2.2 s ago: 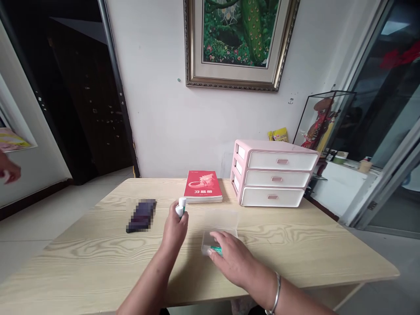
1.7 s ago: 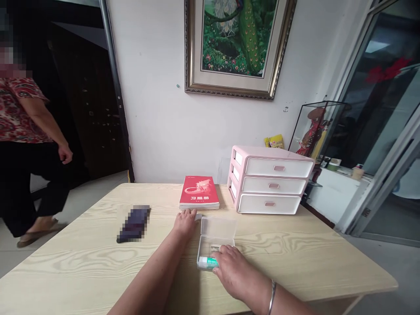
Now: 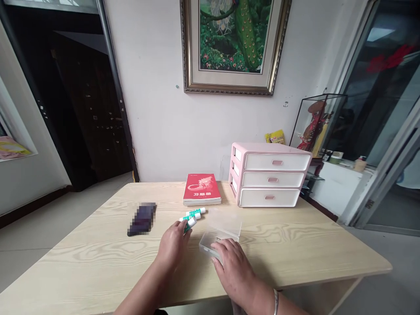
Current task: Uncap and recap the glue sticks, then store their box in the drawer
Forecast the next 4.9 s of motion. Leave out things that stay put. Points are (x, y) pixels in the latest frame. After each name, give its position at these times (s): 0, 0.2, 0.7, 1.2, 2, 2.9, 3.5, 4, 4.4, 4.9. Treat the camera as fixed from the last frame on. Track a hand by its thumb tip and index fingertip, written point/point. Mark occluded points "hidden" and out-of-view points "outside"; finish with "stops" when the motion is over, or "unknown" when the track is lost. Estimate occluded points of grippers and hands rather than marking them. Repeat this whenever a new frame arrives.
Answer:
green and white glue stick: (196, 212) (196, 212) (196, 212) (196, 212) (196, 212) (200, 212) (200, 214) (200, 209) (207, 213) (206, 213)
green and white glue stick: (190, 218) (190, 218) (190, 218) (198, 215) (199, 208) (200, 214) (200, 216) (200, 211) stops
green and white glue stick: (188, 227) (194, 225) (195, 222) (197, 221) (198, 213) (200, 223) (200, 227) stops
clear plastic hinged box: (219, 238) (222, 239) (254, 231) (261, 227) stops
white glue stick cap: (203, 210) (203, 210) (203, 210) (203, 210) (203, 210) (206, 211) (206, 212) (206, 209) (210, 209) (214, 210)
white glue stick cap: (198, 216) (198, 216) (198, 216) (204, 213) (206, 209) (204, 215) stops
white glue stick cap: (192, 222) (198, 224) (199, 221) (202, 219) (203, 215) (206, 220) stops
left hand: (189, 230)/(189, 226) (192, 229)/(192, 228) (193, 225)/(194, 218) (195, 224)/(200, 219) (192, 211)/(194, 206) (195, 215)/(197, 210) (197, 216)/(199, 215) (196, 213)/(197, 211) (208, 219)/(208, 216) (209, 217)/(203, 229)
right hand: (218, 258)/(211, 248) (224, 258)/(223, 262) (266, 242)/(257, 242) (237, 235)/(228, 227) (214, 215)/(210, 207) (212, 216)/(208, 212) (209, 216)/(206, 213) (211, 208)/(209, 209) (213, 205)/(209, 210) (212, 212)/(207, 214)

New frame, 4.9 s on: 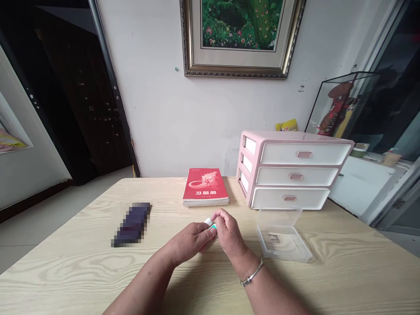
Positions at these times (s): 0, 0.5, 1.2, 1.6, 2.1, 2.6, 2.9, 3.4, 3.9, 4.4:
green and white glue stick: (211, 228) (199, 219) (200, 217) (197, 213) stops
green and white glue stick: (207, 222) (207, 222) (207, 222) (205, 227) (213, 226) (211, 237) (201, 218) (204, 216) (200, 219) (200, 219)
green and white glue stick: (207, 239) (207, 239) (207, 239) (207, 239) (207, 239) (207, 239) (207, 239) (207, 239) (231, 254) (198, 215)
white glue stick cap: (209, 220) (209, 220) (209, 220) (211, 222) hidden hidden hidden (227, 212) (225, 216) (225, 216)
white glue stick cap: (214, 229) (214, 229) (214, 229) (214, 229) hidden hidden hidden hidden hidden (203, 208)
left hand: (216, 229)/(207, 245) (203, 214)/(206, 226) (196, 217)/(198, 210) (206, 231)/(198, 237) (212, 231)/(212, 228) (214, 226)/(214, 242) (204, 222)/(202, 219) (210, 225)/(207, 219) (234, 262)/(231, 259) (197, 220)/(198, 222)
right hand: (218, 219)/(212, 221) (234, 207)/(228, 208) (224, 218)/(222, 210) (228, 211)/(224, 208) (221, 210)/(217, 216) (223, 216)/(217, 216) (229, 208)/(224, 208) (232, 205)/(226, 205) (233, 200)/(227, 203) (212, 221)/(214, 217)

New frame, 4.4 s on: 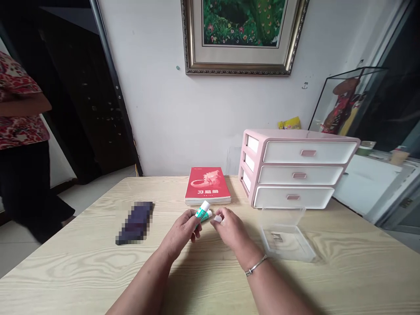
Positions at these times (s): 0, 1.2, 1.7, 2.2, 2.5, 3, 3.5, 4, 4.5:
green and white glue stick: (200, 214) (214, 230) (209, 236) (205, 230) (205, 227) (200, 226) stops
white glue stick cap: (205, 207) hidden (238, 213) (228, 223) (225, 224) (218, 225) (227, 229) stops
left hand: (199, 219)/(200, 221) (221, 234)/(219, 233) (212, 228)/(215, 240) (207, 233)/(207, 230) (209, 229)/(209, 223) (200, 214)/(206, 227) (125, 269)/outside (141, 200)/(152, 269) (165, 195)/(166, 241)
right hand: (214, 220)/(216, 216) (219, 219)/(213, 221) (239, 206)/(234, 207) (227, 224)/(227, 221) (224, 223)/(225, 220) (223, 208)/(219, 218) (251, 238)/outside (246, 189)/(246, 250) (231, 191)/(230, 230)

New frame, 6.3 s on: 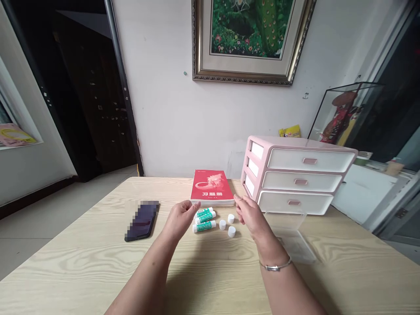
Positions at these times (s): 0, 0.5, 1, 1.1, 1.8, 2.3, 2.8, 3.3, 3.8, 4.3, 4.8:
green and white glue stick: (205, 227) (208, 226) (210, 228) (210, 229) (213, 221) stops
white glue stick cap: (232, 231) (231, 230) (231, 229) (231, 229) (229, 211) (223, 214) (220, 221) (219, 222) (223, 222) (221, 222) (220, 219)
left hand: (200, 201)/(190, 216) (207, 231)/(208, 224) (211, 232)/(209, 226) (211, 232)/(209, 227) (218, 221)/(217, 224) (218, 223)/(218, 228) (218, 225)/(217, 232) (218, 227)/(216, 231) (216, 228)/(219, 222) (217, 229)/(216, 226) (219, 227)/(219, 223)
right hand: (235, 193)/(240, 208) (228, 223)/(232, 227) (228, 231)/(232, 227) (228, 232)/(231, 229) (230, 208)/(227, 207) (227, 215)/(221, 210) (221, 218)/(219, 222) (221, 218)/(218, 219) (222, 212)/(224, 225) (220, 220)/(218, 219) (223, 213)/(219, 216)

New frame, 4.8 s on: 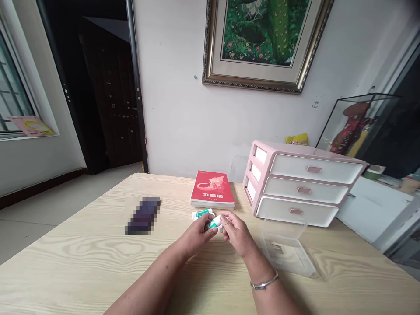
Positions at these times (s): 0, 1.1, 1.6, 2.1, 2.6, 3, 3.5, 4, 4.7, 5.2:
green and white glue stick: (208, 216) (208, 216) (208, 216) (208, 216) (208, 216) (207, 217) (207, 217) (210, 224) (215, 225) (214, 223)
green and white glue stick: (213, 224) (198, 222) (204, 225) (233, 218) (282, 244) (278, 250) (283, 247) stops
white glue stick cap: (220, 227) (220, 227) (220, 227) (220, 227) (220, 227) (220, 227) (221, 224) (223, 227) (225, 216) (224, 217)
white glue stick cap: (219, 220) (201, 215) (207, 217) (236, 212) (274, 239) (271, 248) (271, 242) stops
left hand: (217, 229)/(217, 225) (203, 210)/(201, 228) (203, 208)/(206, 225) (214, 219)/(217, 215) (211, 218)/(212, 221) (205, 222)/(206, 222) (200, 226)/(204, 218) (203, 229)/(207, 220) (216, 228)/(215, 231) (216, 225)/(213, 233)
right hand: (222, 215)/(217, 218) (222, 215)/(216, 219) (211, 225)/(209, 218) (229, 217)/(227, 210) (283, 246)/(279, 243) (282, 250)/(275, 247) (221, 228)/(222, 226) (223, 227)/(223, 227) (228, 216)/(223, 211) (227, 218)/(222, 212)

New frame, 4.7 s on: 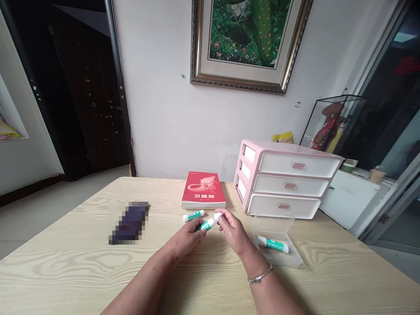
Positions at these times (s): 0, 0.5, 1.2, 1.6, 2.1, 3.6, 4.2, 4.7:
green and white glue stick: (207, 226) (206, 225) (205, 229) (205, 228) (204, 229) (190, 228) (216, 223) (273, 242)
white glue stick cap: (217, 216) (216, 217) (212, 225) (211, 225) (211, 226) (193, 219) (218, 217) (261, 239)
left hand: (207, 229)/(207, 232) (207, 226)/(205, 235) (210, 229)/(207, 238) (209, 229)/(205, 239) (207, 232)/(206, 233) (193, 212)/(195, 228) (205, 222)/(216, 218) (202, 219)/(206, 219)
right hand: (220, 216)/(215, 212) (218, 218)/(213, 213) (212, 223)/(210, 223) (214, 222)/(211, 219) (212, 221)/(213, 226) (216, 218)/(213, 224) (216, 225)/(215, 215) (278, 246)/(272, 241)

